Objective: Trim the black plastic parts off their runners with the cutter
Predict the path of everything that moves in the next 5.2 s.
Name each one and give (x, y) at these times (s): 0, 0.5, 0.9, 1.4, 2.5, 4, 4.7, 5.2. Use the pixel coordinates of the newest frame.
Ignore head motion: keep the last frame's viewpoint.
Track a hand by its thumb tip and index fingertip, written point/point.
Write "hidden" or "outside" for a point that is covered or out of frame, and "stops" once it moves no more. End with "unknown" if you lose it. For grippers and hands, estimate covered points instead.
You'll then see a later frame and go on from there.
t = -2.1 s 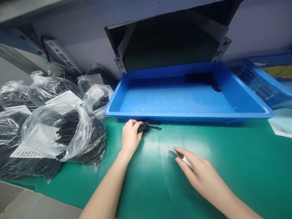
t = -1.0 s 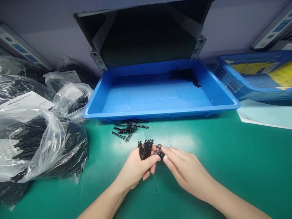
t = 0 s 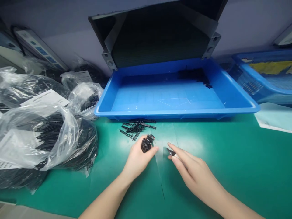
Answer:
white-handled cutter: (175, 156) (185, 157) (193, 162) (192, 164) (174, 159) (177, 149) (172, 157) (168, 157)
thick bundle of black plastic strips: (147, 144) (138, 142) (151, 156) (153, 151) (152, 153) (150, 147) (153, 150) (126, 134)
black ladder-shaped plastic strip: hidden hidden (164, 138) (164, 138) (164, 138) (161, 145) (165, 149) hidden
black ladder-shaped plastic strip: hidden (152, 131) (168, 153) (166, 167) (164, 152) hidden hidden hidden
left hand: (155, 145)/(152, 142) (139, 140)/(140, 139) (162, 158)/(158, 161) (169, 160)/(160, 161) (166, 155)/(166, 158) (162, 147)/(161, 149) (164, 153)/(164, 159) (140, 133)/(137, 131)
right hand: (175, 156)/(166, 144) (173, 154)/(168, 146) (175, 145)/(174, 149) (173, 155)/(177, 162) (173, 160)/(165, 151) (175, 149)/(168, 142) (173, 158)/(163, 149) (160, 159)/(159, 146)

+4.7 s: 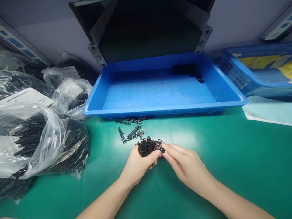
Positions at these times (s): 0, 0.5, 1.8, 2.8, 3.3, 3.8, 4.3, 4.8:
white-handled cutter: (166, 153) (163, 153) (165, 155) (164, 153) (171, 153) (178, 154) (176, 153) (185, 151)
thick bundle of black plastic strips: (147, 147) (118, 133) (143, 146) (145, 146) (141, 142) (24, 128) (23, 134) (23, 134)
small bundle of black plastic strips: hidden hidden hidden hidden hidden hidden (137, 134) (160, 157)
left hand: (158, 150)/(158, 155) (132, 131)/(129, 129) (159, 151)/(157, 153) (158, 150)/(157, 154) (146, 147)/(141, 145) (12, 133)/outside (135, 137)/(135, 136) (168, 159)/(166, 158)
right hand: (167, 154)/(157, 146) (154, 156)/(153, 143) (166, 157)/(156, 148) (165, 153)/(157, 145) unknown

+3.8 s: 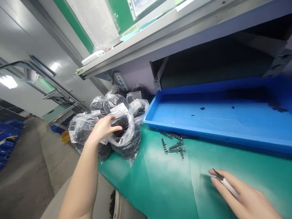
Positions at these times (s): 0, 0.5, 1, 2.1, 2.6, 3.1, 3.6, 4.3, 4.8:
white-handled cutter: (229, 187) (225, 184) (239, 185) (215, 180) (212, 181) (211, 180) (222, 180) (237, 187) (220, 172)
small bundle of black plastic strips: hidden (179, 149) (204, 177) (202, 169) (201, 170) (201, 169) (180, 153) (200, 174) (190, 166)
left hand: (121, 125)/(115, 118) (177, 151)/(176, 150) (214, 183)/(211, 183) (206, 172)/(204, 170) (207, 174)/(204, 172) (207, 172)/(203, 173) (185, 155)/(181, 153) (203, 178)/(194, 179) (198, 166)/(200, 168)
right hand: (212, 180)/(208, 177) (214, 177)/(209, 176) (219, 174)/(215, 180) (214, 178)/(201, 165) (212, 181)/(200, 167) (212, 181)/(199, 167) (214, 176)/(205, 163) (215, 170)/(209, 173) (218, 171)/(207, 161)

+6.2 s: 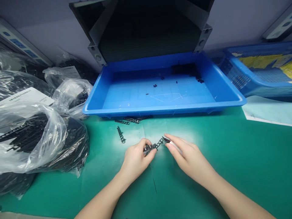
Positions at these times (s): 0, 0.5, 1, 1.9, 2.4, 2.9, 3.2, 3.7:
white-handled cutter: (173, 145) (180, 151) (165, 151) (162, 154) (175, 151) (174, 152) (174, 152) (164, 153)
small bundle of black plastic strips: (148, 149) (145, 149) (145, 146) (146, 147) (119, 136) (148, 154) (145, 151) (145, 149)
black ladder-shaped plastic strip: (121, 134) (121, 134) (121, 134) (121, 134) (121, 138) (160, 153) (158, 149) (157, 147)
left hand: (153, 149)/(150, 148) (159, 149)/(156, 158) (159, 148)/(155, 150) (158, 148)/(155, 151) (114, 137)/(123, 131) (157, 157)/(155, 156) (155, 153)/(156, 149) (154, 149)/(154, 146)
right hand: (169, 145)/(163, 137) (166, 149)/(169, 156) (166, 150)/(156, 144) (163, 154)/(155, 146) (164, 148)/(160, 143) (162, 150)/(163, 156) (162, 150)/(160, 151) (164, 154)/(154, 145)

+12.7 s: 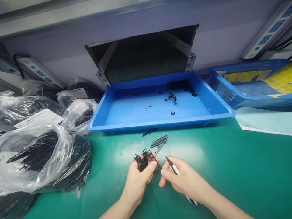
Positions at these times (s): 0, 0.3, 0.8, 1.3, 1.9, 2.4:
white-handled cutter: (177, 173) (177, 171) (166, 168) (165, 168) (178, 156) (185, 161)
small bundle of black plastic strips: (142, 161) (144, 161) (147, 162) (148, 163) (145, 154) (154, 167)
black ladder-shaped plastic strip: (159, 148) (159, 148) (159, 148) (159, 148) (159, 148) (166, 159)
left hand: (155, 159)/(154, 157) (155, 159)/(155, 158) (158, 161)/(157, 169) (158, 163)/(154, 170) (153, 154)/(150, 152) (161, 168)/(155, 170)
right hand: (162, 171)/(166, 174) (163, 171)/(167, 179) (167, 169)/(156, 157) (165, 169)/(155, 158) (171, 154)/(165, 146) (171, 151)/(170, 154)

